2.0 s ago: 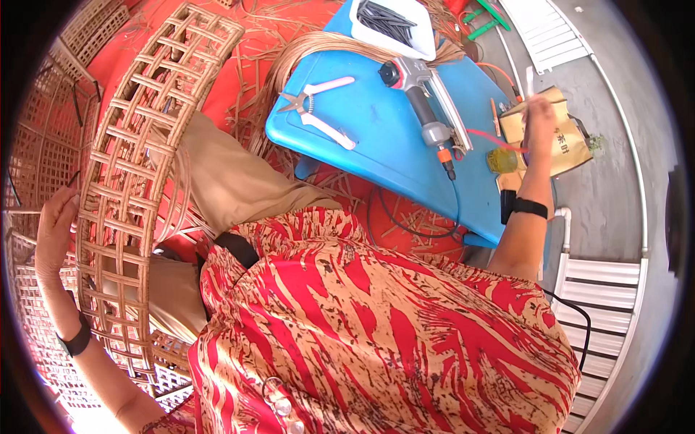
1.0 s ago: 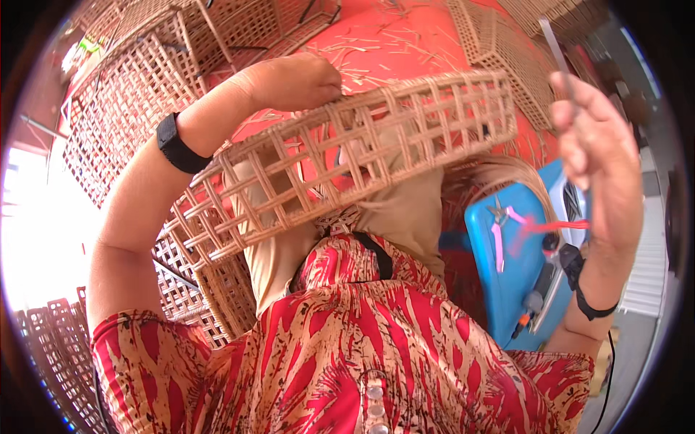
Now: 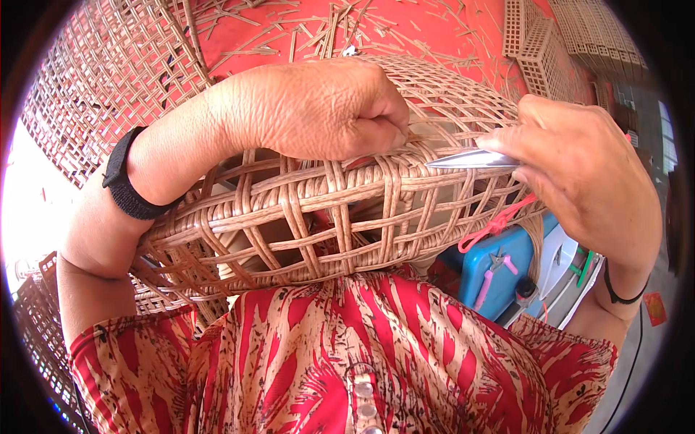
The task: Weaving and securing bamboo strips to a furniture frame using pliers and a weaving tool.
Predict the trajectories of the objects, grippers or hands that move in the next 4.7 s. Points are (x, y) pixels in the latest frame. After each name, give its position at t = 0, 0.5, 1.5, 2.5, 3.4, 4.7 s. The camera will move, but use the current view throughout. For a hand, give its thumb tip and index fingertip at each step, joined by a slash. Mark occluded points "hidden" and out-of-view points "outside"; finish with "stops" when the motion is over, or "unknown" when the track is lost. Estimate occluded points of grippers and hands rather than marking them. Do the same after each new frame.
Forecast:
woven wicker furniture frame: (347, 195) (353, 193) (439, 322) (379, 340) (464, 279) (386, 277)
metal weaving tool with red cord: (483, 161) (481, 151) (514, 220) (332, 345) (427, 389) (371, 331)
right hand: (534, 171)/(507, 138) (523, 156)/(498, 127) unknown

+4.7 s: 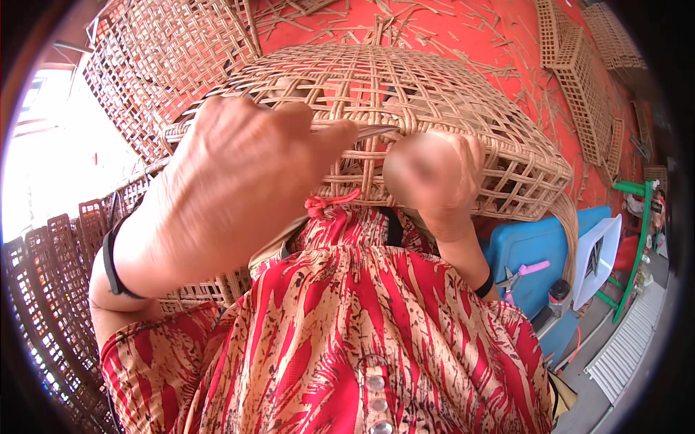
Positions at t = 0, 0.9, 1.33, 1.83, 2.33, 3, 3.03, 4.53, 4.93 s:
woven wicker furniture frame: (375, 114) (343, 119) (348, 129) (353, 149) (271, 164) (286, 119) (287, 116) (352, 112) (349, 89)
metal weaving tool with red cord: (353, 130) (362, 139) (308, 116) (330, 133) (405, 195) (433, 131) (437, 134) (405, 145) (399, 112)
left hand: (294, 149)/(329, 119) (337, 179)/(346, 148) (286, 148)/(294, 113) (309, 182)/(297, 122) (370, 212)/(332, 122) (357, 149)/(373, 136) (359, 149)/(374, 136) (358, 133)/(339, 108) (355, 125)/(337, 96)
right hand: (399, 157)/(412, 156) (395, 160)/(408, 159) (394, 155)/(407, 151) (376, 181)/(386, 160) (406, 194)/(380, 172) (455, 166)/(448, 125) (457, 166)/(450, 126) (425, 149)/(399, 163) (432, 141)/(428, 109)

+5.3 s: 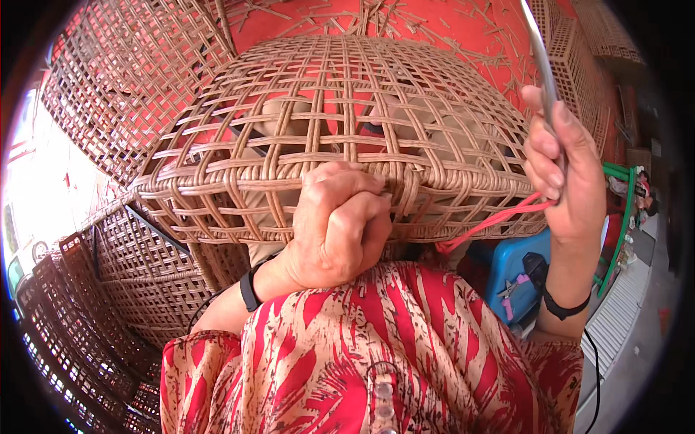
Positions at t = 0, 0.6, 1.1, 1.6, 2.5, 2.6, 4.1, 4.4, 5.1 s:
woven wicker furniture frame: (347, 141) (373, 117) (455, 209) (501, 206) (471, 240) (465, 241) (340, 114) (364, 99) (404, 106)
metal weaving tool with red cord: (546, 81) (484, 81) (529, 133) (612, 224) hidden hidden hidden hidden hidden
purple-handled cutting pliers: hidden hidden hidden hidden (536, 333) (536, 332) (488, 137) (468, 136) (480, 153)
left hand: (374, 192)/(377, 194) (417, 172)/(432, 147) (472, 185)/(457, 174) (514, 196)/(511, 179) (485, 210)/(456, 198) (482, 207)/(453, 198) (378, 173)/(389, 139) (393, 137)/(395, 119) (426, 140)/(429, 132)
right hand: (565, 108)/(524, 95) (496, 104)/(478, 97) (539, 167)/(514, 154) (594, 251)/(593, 236) (523, 338)/(529, 327) (524, 339)/(529, 327) (498, 185)/(502, 103) (503, 167)/(486, 108) (503, 173)/(505, 144)

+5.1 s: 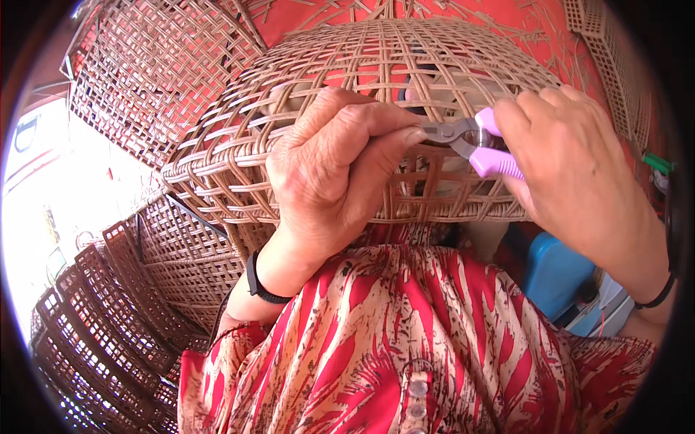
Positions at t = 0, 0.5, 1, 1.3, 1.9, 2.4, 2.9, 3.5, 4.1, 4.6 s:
woven wicker furniture frame: (380, 92) (395, 150) (381, 175) (383, 191) (343, 172) (340, 115) (342, 97) (345, 115) (351, 128) (345, 128)
purple-handled cutting pliers: (476, 139) (470, 145) (472, 154) (474, 159) (509, 163) (492, 113) (495, 100) (503, 110) (489, 128) (472, 115)
left hand: (402, 128)/(402, 119) (387, 129)/(385, 125) (386, 157)/(382, 151) (390, 165)/(384, 159) (267, 115)/(279, 104) (373, 85)/(389, 93) (372, 60)/(361, 73) (387, 76)/(380, 98) (379, 118)/(381, 109) (360, 88)/(368, 84)
right hand: (516, 162)/(513, 126) (508, 171)/(509, 136) (499, 183)/(504, 142) (499, 184)/(505, 147) (524, 207)/(534, 138) (521, 162)/(495, 91) (516, 152)/(495, 79) (517, 168)/(509, 82) (523, 179)/(498, 107) (507, 168)/(482, 92)

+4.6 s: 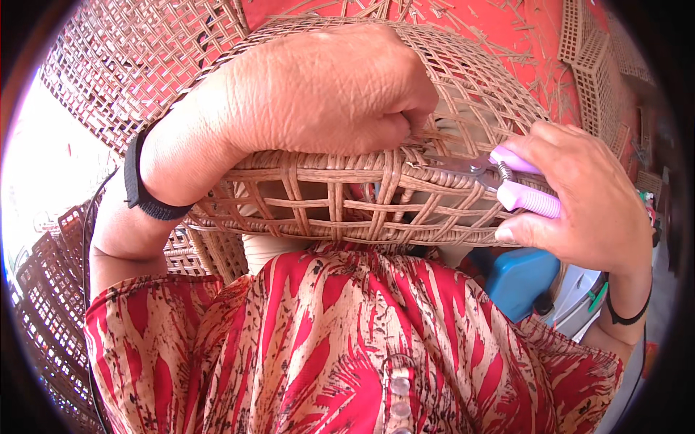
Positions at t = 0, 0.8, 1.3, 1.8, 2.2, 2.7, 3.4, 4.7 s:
woven wicker furniture frame: (364, 163) (350, 161) (350, 165) (366, 182) (385, 181) (391, 198) (482, 266) (468, 314)
purple-handled cutting pliers: (500, 174) (486, 155) (476, 158) (474, 164) (479, 162) (497, 185) (583, 349) hidden
left hand: (394, 121)/(402, 117) (377, 113)/(389, 108) (379, 119)/(392, 117) (388, 141)/(398, 139) (402, 140)/(403, 127) (423, 144)/(432, 134) (449, 262)/(459, 214) (457, 311)/(478, 297)
right hand: (520, 232)/(516, 154) (528, 212)/(510, 133) (513, 197)/(483, 128) (502, 210)/(494, 129) (506, 217)/(496, 133) (519, 213)/(523, 174) (568, 348)/(592, 335) (544, 368)/(554, 376)

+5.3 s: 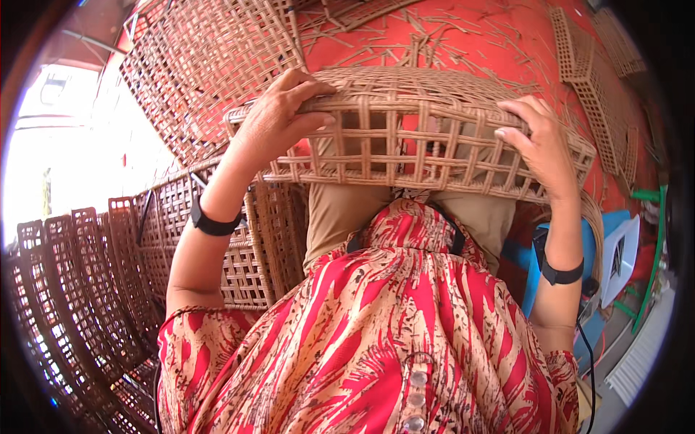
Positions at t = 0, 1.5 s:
woven wicker furniture frame: (407, 136) (437, 52)
left hand: (324, 120)/(328, 92) (358, 57)/outside
right hand: (505, 131)/(506, 106) (518, 18)/(513, 8)

